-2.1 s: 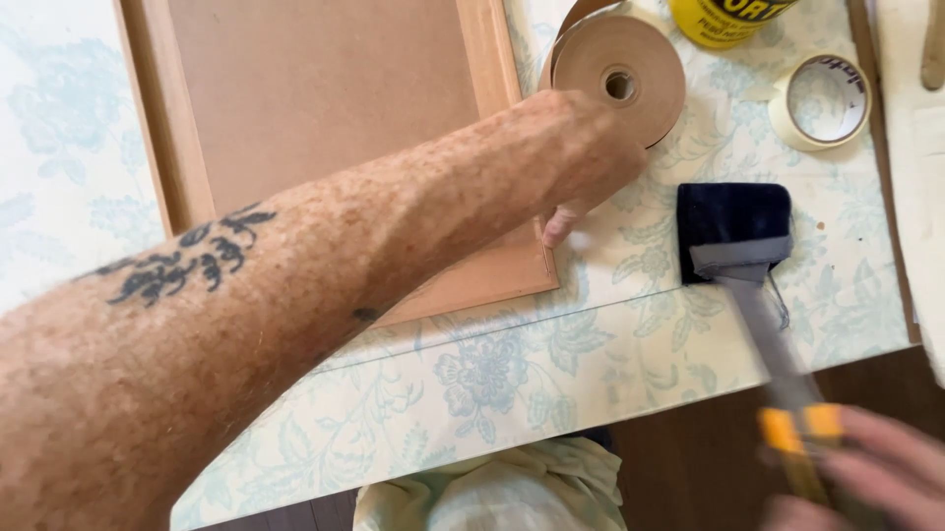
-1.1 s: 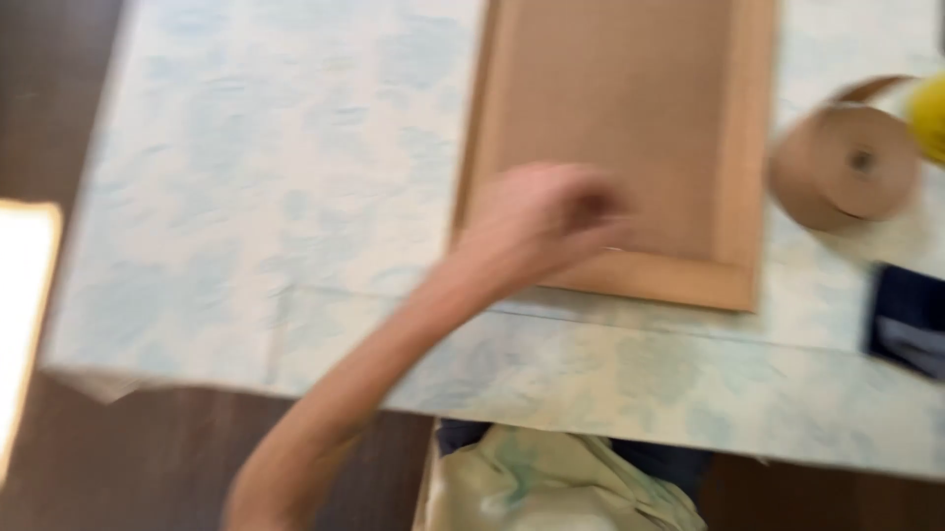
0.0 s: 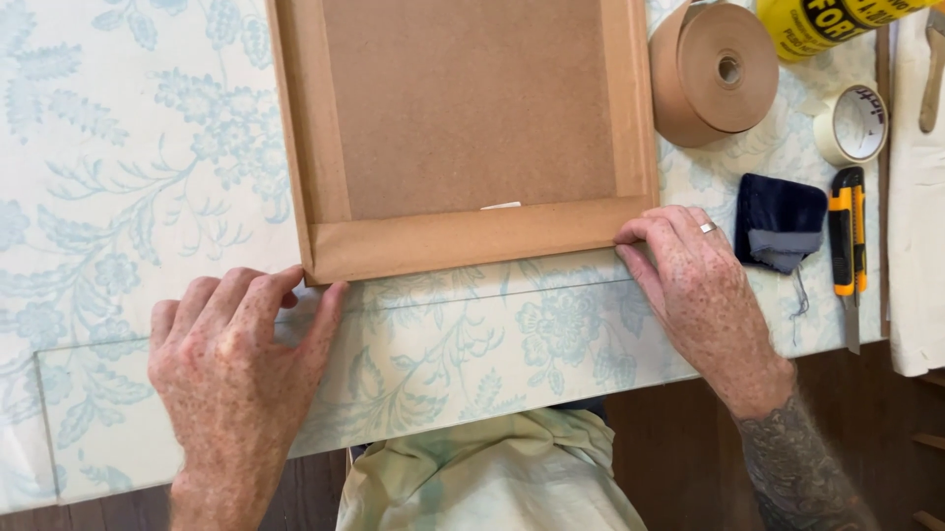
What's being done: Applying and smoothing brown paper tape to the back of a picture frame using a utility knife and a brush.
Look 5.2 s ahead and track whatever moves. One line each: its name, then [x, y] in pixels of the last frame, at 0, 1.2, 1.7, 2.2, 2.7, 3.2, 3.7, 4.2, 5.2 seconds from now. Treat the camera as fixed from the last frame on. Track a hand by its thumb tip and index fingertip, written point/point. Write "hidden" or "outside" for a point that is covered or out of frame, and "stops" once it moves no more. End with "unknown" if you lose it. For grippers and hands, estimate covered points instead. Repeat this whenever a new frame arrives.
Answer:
left hand: [333, 274]/[298, 287] [312, 274]/[270, 296] [303, 270]/[298, 280] [332, 286]/[317, 270] [332, 275]/[315, 279] [316, 313]/[313, 273] [280, 289]/[292, 292] [286, 284]/[301, 281] [320, 287]/[307, 293]
right hand: [621, 253]/[626, 241] [322, 290]/[310, 280] [337, 276]/[337, 269] [516, 253]/[511, 248] [637, 245]/[632, 236] [503, 253]/[497, 255] [353, 269]/[370, 275] [328, 255]/[334, 282] [646, 251]/[626, 248]

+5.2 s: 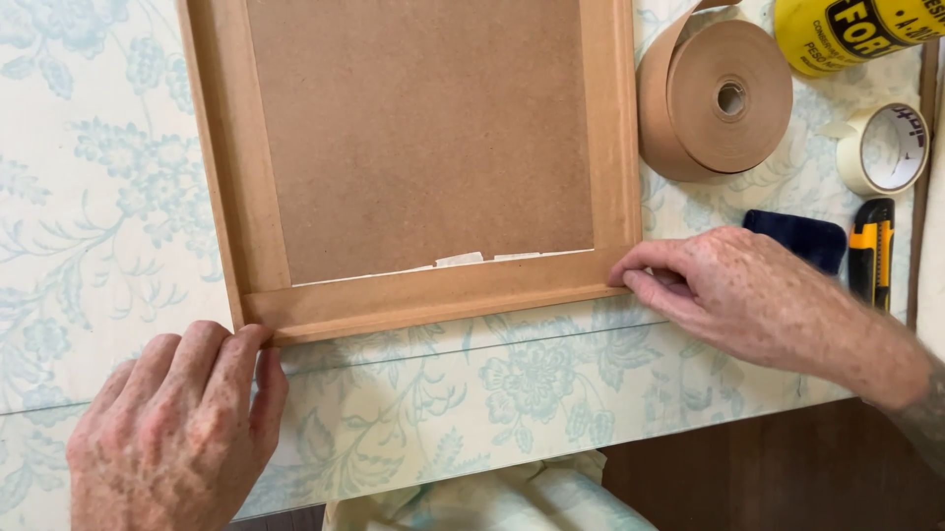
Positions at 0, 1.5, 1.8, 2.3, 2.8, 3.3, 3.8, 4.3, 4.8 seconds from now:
folded dark blue cloth: [797, 239] [797, 239] [797, 239] [797, 239] [797, 239] [788, 261] [762, 217] [451, 240] [245, 256]
left hand: [263, 336]/[248, 343] [334, 330]/[346, 317] [343, 320]/[348, 336] [273, 337]/[273, 339] [268, 336]/[269, 333] [318, 369]/[311, 333] [361, 414]/[324, 369] [409, 410]/[311, 336] [396, 402]/[315, 336]
right hand: [635, 289]/[615, 281] [465, 310]/[477, 298] [417, 328]/[421, 304] [558, 323]/[554, 294] [603, 308]/[596, 297] [745, 284]/[785, 218] [754, 239]/[741, 215] [463, 285]/[411, 299] [229, 325]/[196, 323]

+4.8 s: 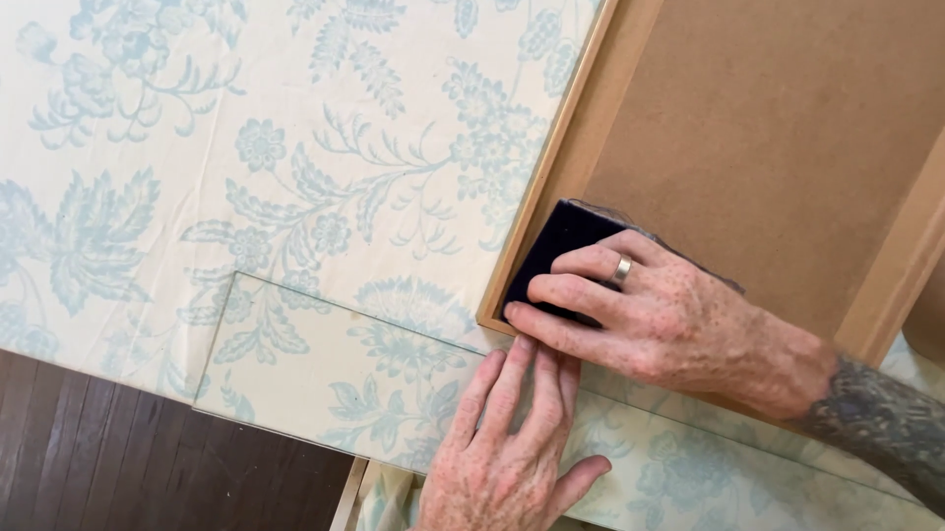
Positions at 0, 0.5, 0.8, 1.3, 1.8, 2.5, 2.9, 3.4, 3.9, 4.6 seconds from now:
folded dark blue cloth: [569, 263] [577, 246] [559, 259] [584, 212] [559, 231] [544, 262] [706, 319] [845, 353] [842, 332] outside
left hand: [616, 450]/[568, 354] [614, 450]/[571, 356] [611, 454]/[569, 355] [614, 461]/[570, 358] [615, 473]/[565, 362] [604, 474]/[560, 357] [599, 457]/[562, 358] [602, 462]/[561, 356] [591, 464]/[552, 357] [594, 462]/[558, 353]
right hand: [550, 325]/[519, 308] [570, 318]/[540, 296] [539, 322]/[510, 310] [584, 246]/[547, 245] [550, 300]/[514, 287] [529, 331]/[501, 322] [687, 367]/[659, 369] [862, 445]/[820, 417] [868, 438]/[816, 401] outside/[892, 358]

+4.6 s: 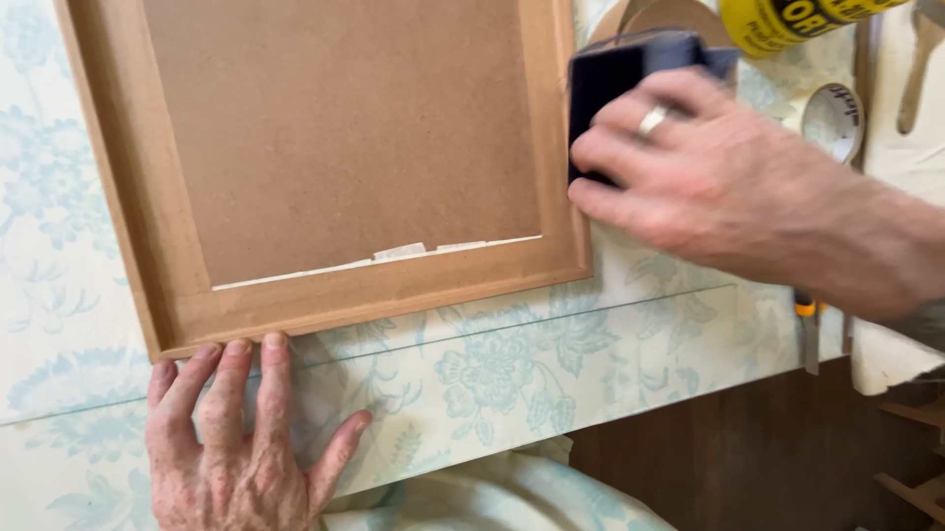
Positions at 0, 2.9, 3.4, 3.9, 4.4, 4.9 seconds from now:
folded dark blue cloth: [635, 100] [268, 353] [202, 372] [257, 375] [282, 361] [168, 318]
right hand: [680, 190]/[584, 177] [243, 385]/[228, 378] [189, 376]/[173, 384] [270, 366]/[212, 386] [311, 370]/[255, 378] [208, 347]/[153, 370]

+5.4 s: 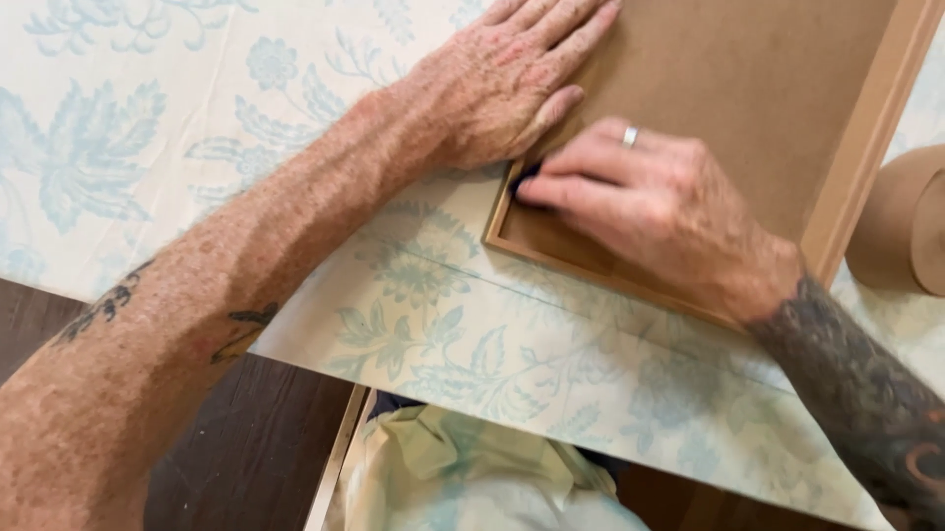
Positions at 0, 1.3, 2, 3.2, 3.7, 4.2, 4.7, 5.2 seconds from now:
folded dark blue cloth: [543, 180] [598, 127] [706, 252] [828, 237] outside [944, 385] stops
left hand: [584, 92]/[614, 10] [584, 95]/[618, 12] [577, 104]/[610, 23] [592, 106]/[635, 0] [606, 98]/outside [735, 311]/[714, 288] [592, 289]/[555, 233] [555, 315]/[522, 233]
right hand: [552, 189]/[538, 184] [587, 153]/[560, 155] [726, 300]/[685, 294] [867, 309]/[838, 291] outside [896, 400]/[906, 361] [825, 336]/[822, 331] [835, 337]/[817, 304]

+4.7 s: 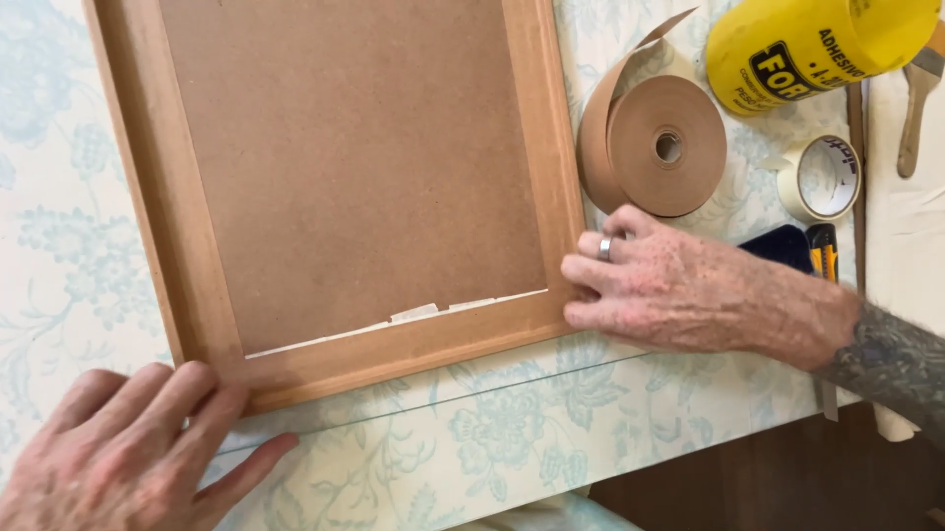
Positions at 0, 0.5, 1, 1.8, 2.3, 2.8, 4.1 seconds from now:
large wooden picture frame with brown backing: [351, 133] [351, 133] [351, 133] [369, 127] [178, 131] outside outside
left hand: [300, 423]/[227, 397] [289, 460]/[209, 404] [302, 455]/[288, 413] [182, 475]/[191, 321] outside outside outside
right hand: [598, 308]/[592, 305] [622, 294]/[587, 274] [642, 329]/[643, 286] [538, 297]/[557, 215] [387, 347]/[401, 234] [47, 440]/[44, 289] [342, 188]/[335, 112]

